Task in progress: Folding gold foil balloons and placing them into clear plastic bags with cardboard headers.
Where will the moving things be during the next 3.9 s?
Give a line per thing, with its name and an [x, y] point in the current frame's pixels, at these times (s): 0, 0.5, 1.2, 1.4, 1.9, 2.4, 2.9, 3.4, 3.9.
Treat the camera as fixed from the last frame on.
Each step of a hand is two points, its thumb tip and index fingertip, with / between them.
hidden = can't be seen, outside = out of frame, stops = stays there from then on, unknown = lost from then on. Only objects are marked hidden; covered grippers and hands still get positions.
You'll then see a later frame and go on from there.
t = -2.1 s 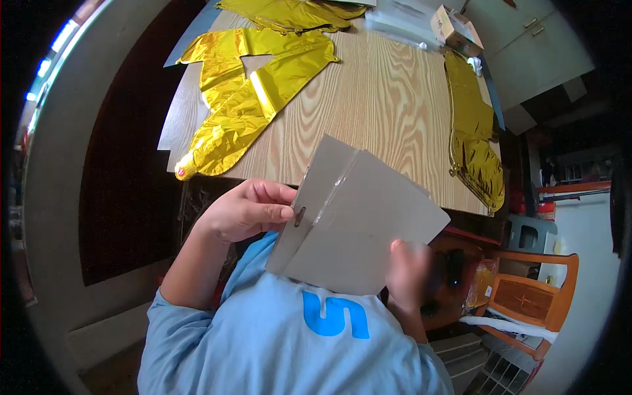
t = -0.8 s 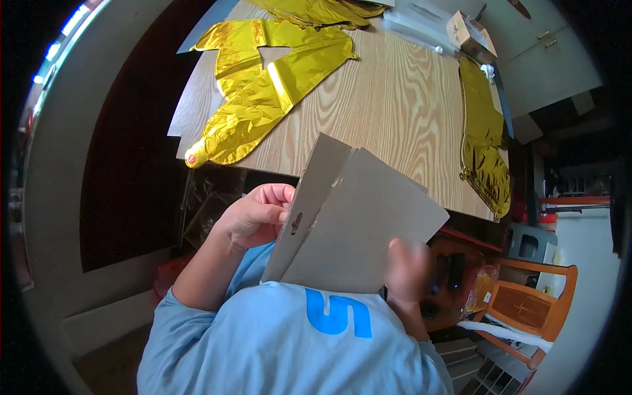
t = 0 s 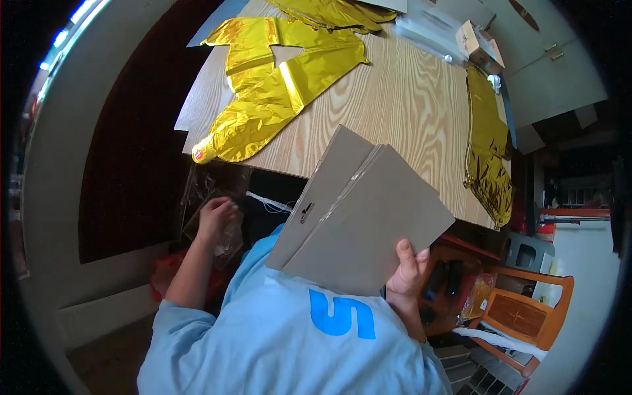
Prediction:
grey cardboard sheet with hang hole: [323, 193] [341, 169] [371, 100] [387, 63] outside outside outside stops
stack of grey cardboard sheets: [370, 222] [374, 210] [388, 166] [407, 140] [420, 143] [420, 142] [416, 179] [449, 176] [433, 153]
left hand: [229, 201]/[230, 200] [228, 209]/[218, 204] [345, 175]/[352, 164] [364, 125]/[365, 111] outside outside [387, 143]/[395, 160] [389, 170]/[397, 148] [372, 140]/[379, 132]
right hand: [402, 242]/[407, 218] [408, 229]/[413, 207] [423, 190]/[424, 173] [441, 167]/[438, 152] [441, 167]/[446, 161] [442, 164]/[447, 157] [438, 198]/[432, 175] [453, 211]/[460, 192] [446, 180]/[446, 169]

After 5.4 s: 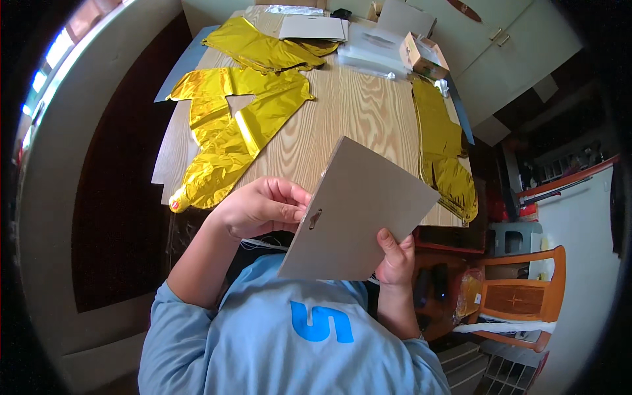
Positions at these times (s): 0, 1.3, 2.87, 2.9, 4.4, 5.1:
stack of grey cardboard sheets: [357, 214] [334, 211] [329, 33] [327, 28] [305, 28] [304, 26]
left hand: [297, 211]/[312, 202] [218, 242]/[222, 236] [302, 24]/[291, 21] [301, 20]/[289, 17] [287, 40]/[273, 22] [286, 40]/[268, 24]
right hand: [384, 231]/[381, 211] [361, 232]/[359, 209] [358, 29]/[360, 25] [353, 25]/[357, 22] [322, 43]/[333, 23] [332, 44]/[337, 33]

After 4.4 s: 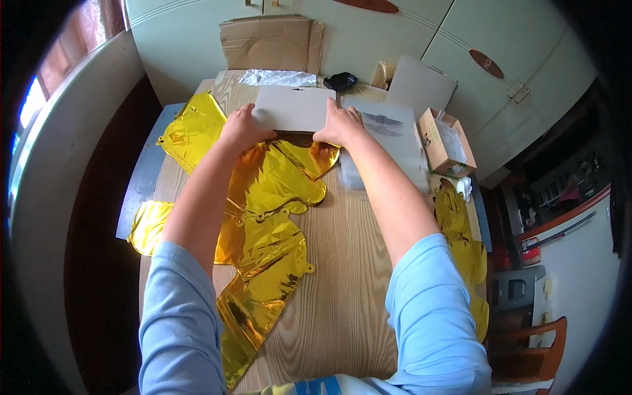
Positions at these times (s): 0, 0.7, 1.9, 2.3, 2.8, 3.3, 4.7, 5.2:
pile of gold foil balloons: [255, 175] [255, 175] [254, 180] [258, 182] [238, 175] stops
left hand: [270, 133]/[250, 101] [269, 136]/[244, 110] [280, 158]/[277, 137] [279, 152]/[276, 135] unknown
right hand: [318, 138]/[332, 102] [332, 141]/[338, 122] [308, 190]/[300, 181] [320, 179]/[313, 168] [347, 158]/[357, 147] [364, 170]/[377, 151] [238, 379]/[235, 369] outside

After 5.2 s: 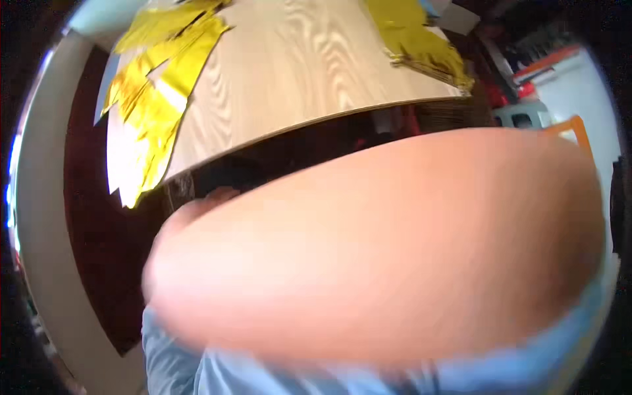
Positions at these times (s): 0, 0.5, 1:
bunch of white strings: [397, 198] [397, 198] [258, 211]
left hand: [247, 216]/[246, 200] [254, 202]/[249, 189] [237, 187]/[237, 186]
right hand: [239, 268]/[243, 255] [302, 190]/[309, 189] [264, 210]/[256, 200]

